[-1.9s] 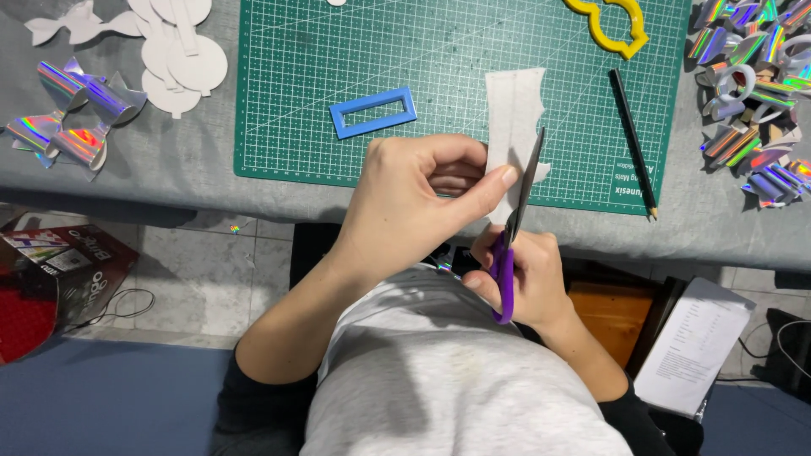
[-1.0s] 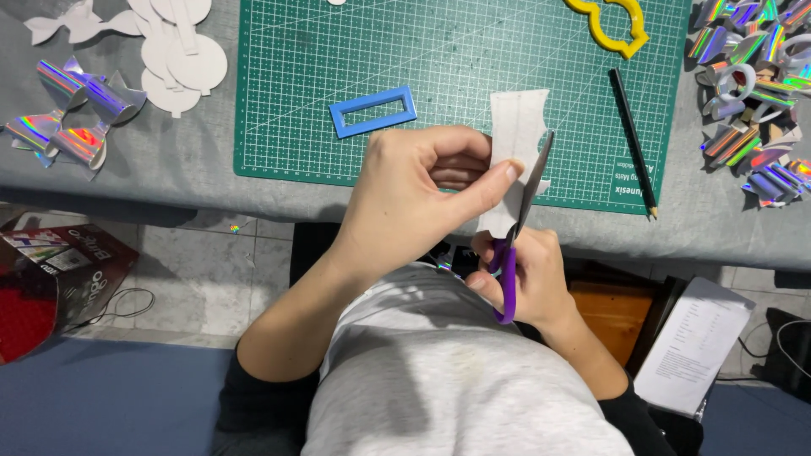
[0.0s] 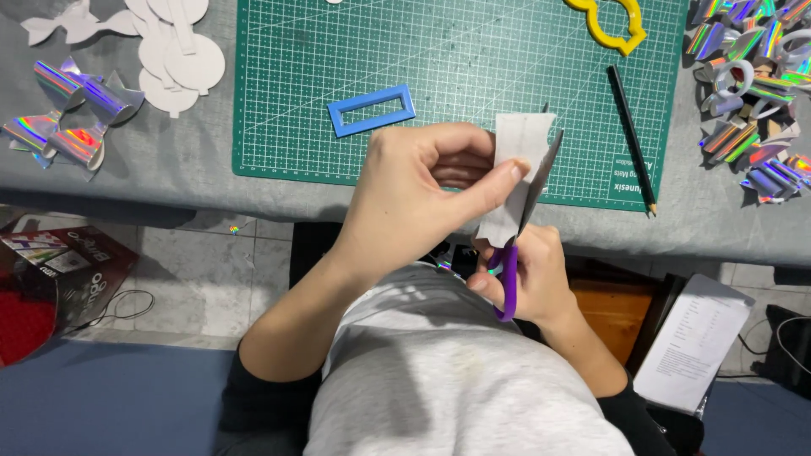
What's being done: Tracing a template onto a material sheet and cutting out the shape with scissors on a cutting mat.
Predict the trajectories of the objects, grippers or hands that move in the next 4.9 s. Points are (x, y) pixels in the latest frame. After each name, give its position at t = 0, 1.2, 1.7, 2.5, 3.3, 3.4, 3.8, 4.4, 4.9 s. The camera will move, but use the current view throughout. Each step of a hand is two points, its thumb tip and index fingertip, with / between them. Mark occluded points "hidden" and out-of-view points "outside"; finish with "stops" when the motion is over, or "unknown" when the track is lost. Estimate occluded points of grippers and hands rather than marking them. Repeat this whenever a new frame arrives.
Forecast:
purple-handled scissors: (520, 228) (519, 225) (521, 222) (526, 210) (501, 207) (503, 207) (538, 201) (578, 165) (598, 170)
white-backed holographic strip: (516, 175) (512, 191) (513, 190) (513, 196) (484, 198) (478, 196) (420, 184) (457, 199) (492, 139)
left hand: (515, 170)/(509, 165) (517, 160)/(520, 144) (521, 159)/(524, 145) (526, 169)/(529, 154) (494, 168)/(493, 163) (483, 165)/(483, 154) (438, 174)/(439, 164) (472, 202)/(467, 180) (492, 183)/(486, 174)
right hand: (467, 284)/(486, 252) (466, 283)/(485, 251) (466, 274)/(484, 249) (467, 258)/(498, 246) (463, 243)/(475, 237) (470, 244)/(486, 248) (501, 227)/(528, 159) (499, 200)/(529, 179) (509, 196)/(545, 186)

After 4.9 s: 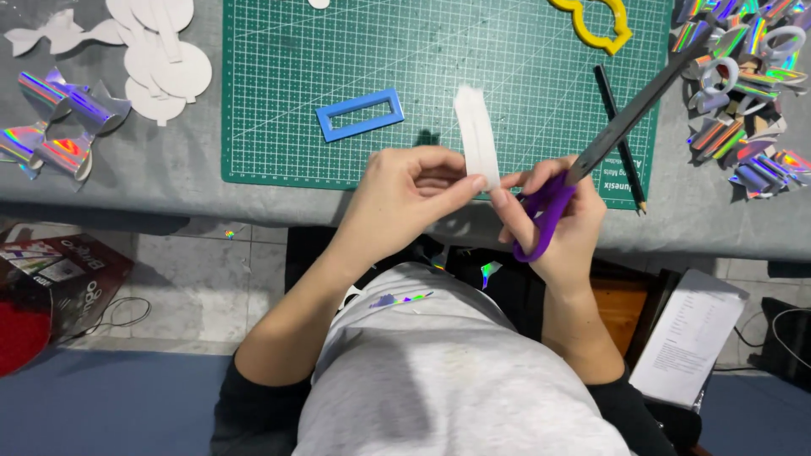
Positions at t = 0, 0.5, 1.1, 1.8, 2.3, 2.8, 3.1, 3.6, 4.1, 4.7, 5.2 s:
purple-handled scissors: (583, 167) (491, 241) (495, 235) (502, 236) (502, 234) (503, 233) (503, 231) (501, 231) (503, 227) stops
white-backed holographic strip: (478, 139) (472, 126) (488, 115) (494, 115) (494, 120) (497, 126) (497, 126) (491, 132) (495, 140) (496, 145) (501, 155)
left hand: (478, 183)/(473, 174) (475, 164)/(468, 162) (482, 178)/(475, 180) (488, 182)/(478, 188) (492, 169)/(485, 167) (491, 176)/(485, 174) (494, 176)/(488, 173) (491, 164)/(484, 167) (494, 167)/(489, 171) (494, 158)/(490, 155) (498, 168)/(492, 168)
right hand: (497, 195)/(532, 185) (468, 296)/(474, 273) (467, 288)/(476, 265) (463, 288)/(481, 267) (460, 287)/(483, 268) (460, 283)/(484, 261) (458, 283)/(483, 264) (456, 283)/(481, 262) (455, 277)/(485, 261) stops

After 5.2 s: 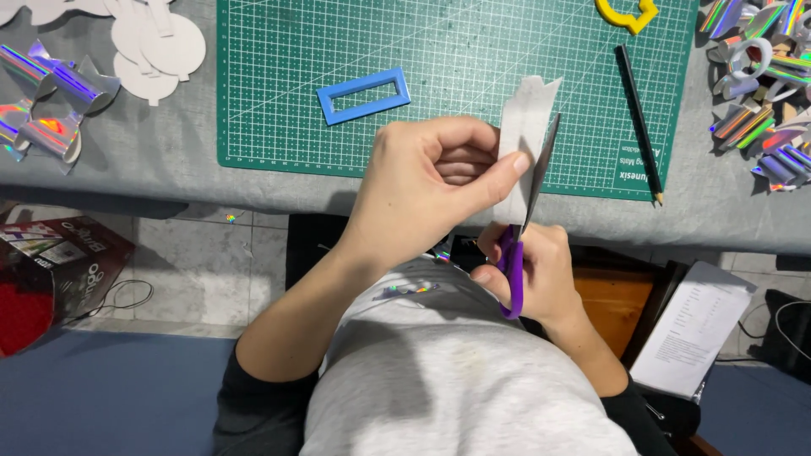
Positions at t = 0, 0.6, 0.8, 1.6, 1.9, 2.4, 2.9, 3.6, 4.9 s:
purple-handled scissors: (522, 222) (520, 221) (525, 220) (524, 220) (527, 219) (533, 220) (536, 217) (521, 196) (588, 189)
white-backed holographic strip: (525, 148) (517, 155) (524, 166) (516, 172) (523, 176) (526, 185) (526, 189) (509, 175) (442, 209)
left hand: (521, 162)/(514, 162) (521, 148)/(519, 141) (523, 158)/(523, 149) (523, 140)/(525, 125) (525, 144)/(527, 131) (531, 152)/(530, 144) (534, 163)/(536, 153) (516, 141)/(514, 137) (468, 195)/(467, 158)
right hand: (469, 272)/(495, 257) (466, 273)/(493, 254) (471, 276)/(494, 249) (467, 271)/(494, 255) (472, 278)/(496, 256) (474, 276)/(498, 256) (478, 275)/(497, 251) (473, 232)/(489, 234) (512, 230)/(535, 221)

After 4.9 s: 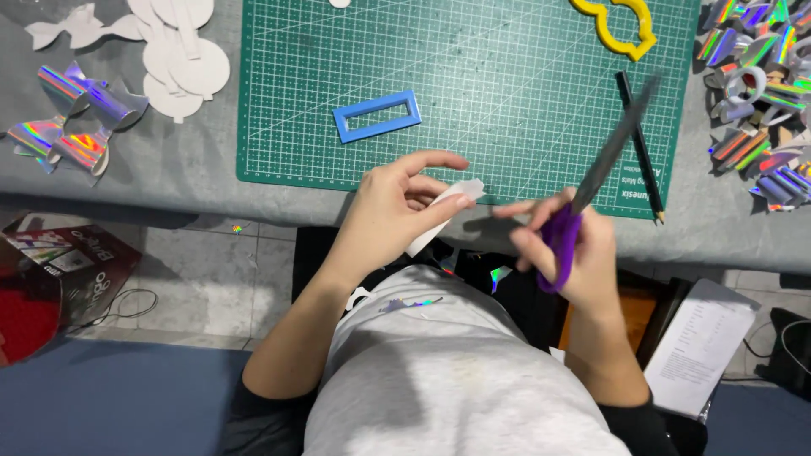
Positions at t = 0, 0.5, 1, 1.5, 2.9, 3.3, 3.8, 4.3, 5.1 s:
purple-handled scissors: (584, 196) (589, 177) (512, 254) (504, 252) (574, 16) (551, 238) (578, 195) (577, 216) (569, 208)
white-backed holographic strip: (442, 215) (467, 209) (467, 205) (467, 210) (412, 229) (446, 182) (466, 159) (474, 174) (484, 147)
left hand: (468, 202)/(466, 166) (478, 208)/(479, 205) (478, 206)/(476, 202) (480, 210)/(478, 211) (417, 215)/(419, 201) (435, 176)/(438, 163) (458, 154)/(458, 139) (466, 165)/(465, 151) (478, 178)/(478, 172)
right hand: (511, 236)/(533, 227) (505, 204)/(541, 206) (500, 319)/(498, 286) (487, 313)/(496, 282) (543, 61)/(549, 4) (538, 270)/(512, 224) (518, 215)/(519, 191) (522, 240)/(514, 222) (506, 244)/(522, 222)

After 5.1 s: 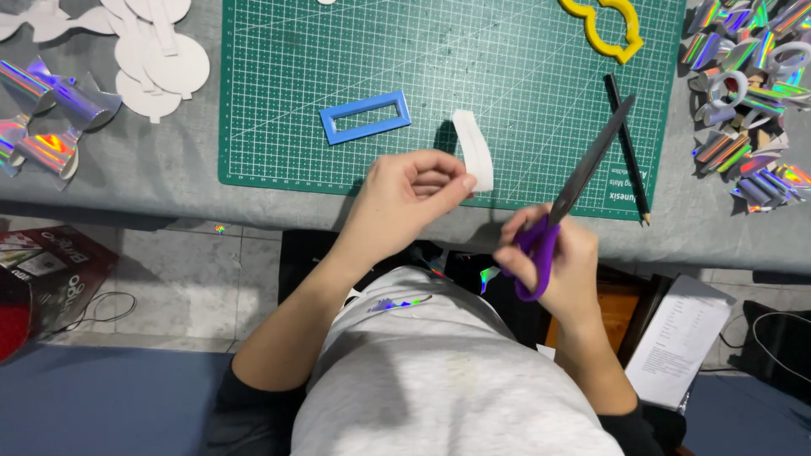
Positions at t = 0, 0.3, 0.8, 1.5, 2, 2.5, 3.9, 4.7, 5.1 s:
purple-handled scissors: (559, 212) (503, 264) (495, 251) (501, 252) (505, 253) (507, 252) (508, 249) stops
white-backed holographic strip: (475, 151) (480, 136) (495, 143) (503, 146) (508, 147) (510, 147) (510, 158) (518, 172) (517, 173)
left hand: (469, 182)/(470, 176) (474, 169)/(474, 162) (485, 194)/(481, 188) (489, 201)/(489, 200) (494, 204)/(492, 202) (498, 201)/(494, 195) (497, 178)/(497, 175) (503, 190)/(502, 187) (503, 186)/(501, 183)
right hand: (497, 247)/(513, 225) (487, 311)/(489, 289) (470, 295)/(477, 272) (470, 297)/(485, 276) (469, 302)/(490, 277) (467, 300)/(490, 279) stops

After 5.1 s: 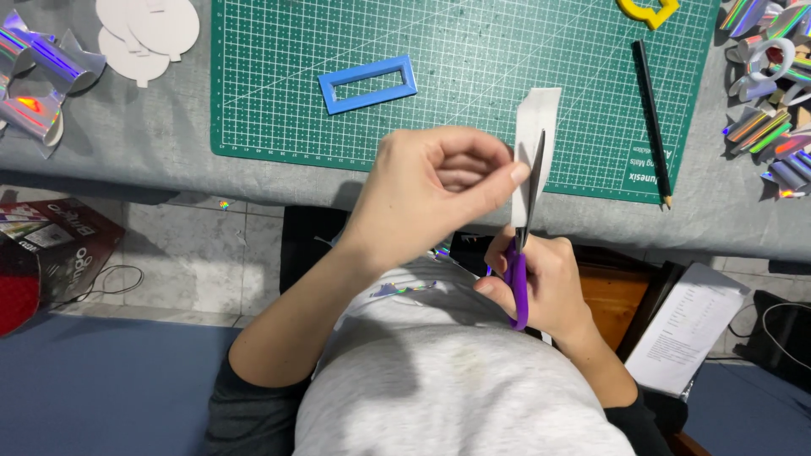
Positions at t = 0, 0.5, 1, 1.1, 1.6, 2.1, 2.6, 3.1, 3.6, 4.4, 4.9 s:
purple-handled scissors: (522, 236) (524, 235) (526, 233) (525, 233) (523, 231) (531, 232) (529, 230) (531, 224) (529, 220) (533, 184) (543, 215)
white-backed holographic strip: (531, 156) (531, 173) (530, 175) (530, 175) (525, 184) (531, 192) (529, 193) (529, 209) (525, 208) (526, 182) (508, 138)
left hand: (514, 170)/(512, 166) (517, 173)/(516, 169) (519, 173)/(517, 169) (518, 173)/(515, 169) (518, 165)/(517, 161) (523, 176)/(523, 168) (524, 172)/(523, 164) (523, 169)/(528, 161) (527, 165)/(525, 163) (529, 152)/(526, 146) (508, 138)/(506, 138)
right hand: (469, 286)/(500, 268) (478, 292)/(503, 261) (472, 289)/(503, 269) (471, 289)/(503, 269) (473, 290)/(500, 261) (477, 289)/(507, 264) (471, 283)/(505, 266) (477, 282)/(503, 254) (472, 277)/(507, 262) (477, 229)/(502, 220) (514, 270)/(532, 248)

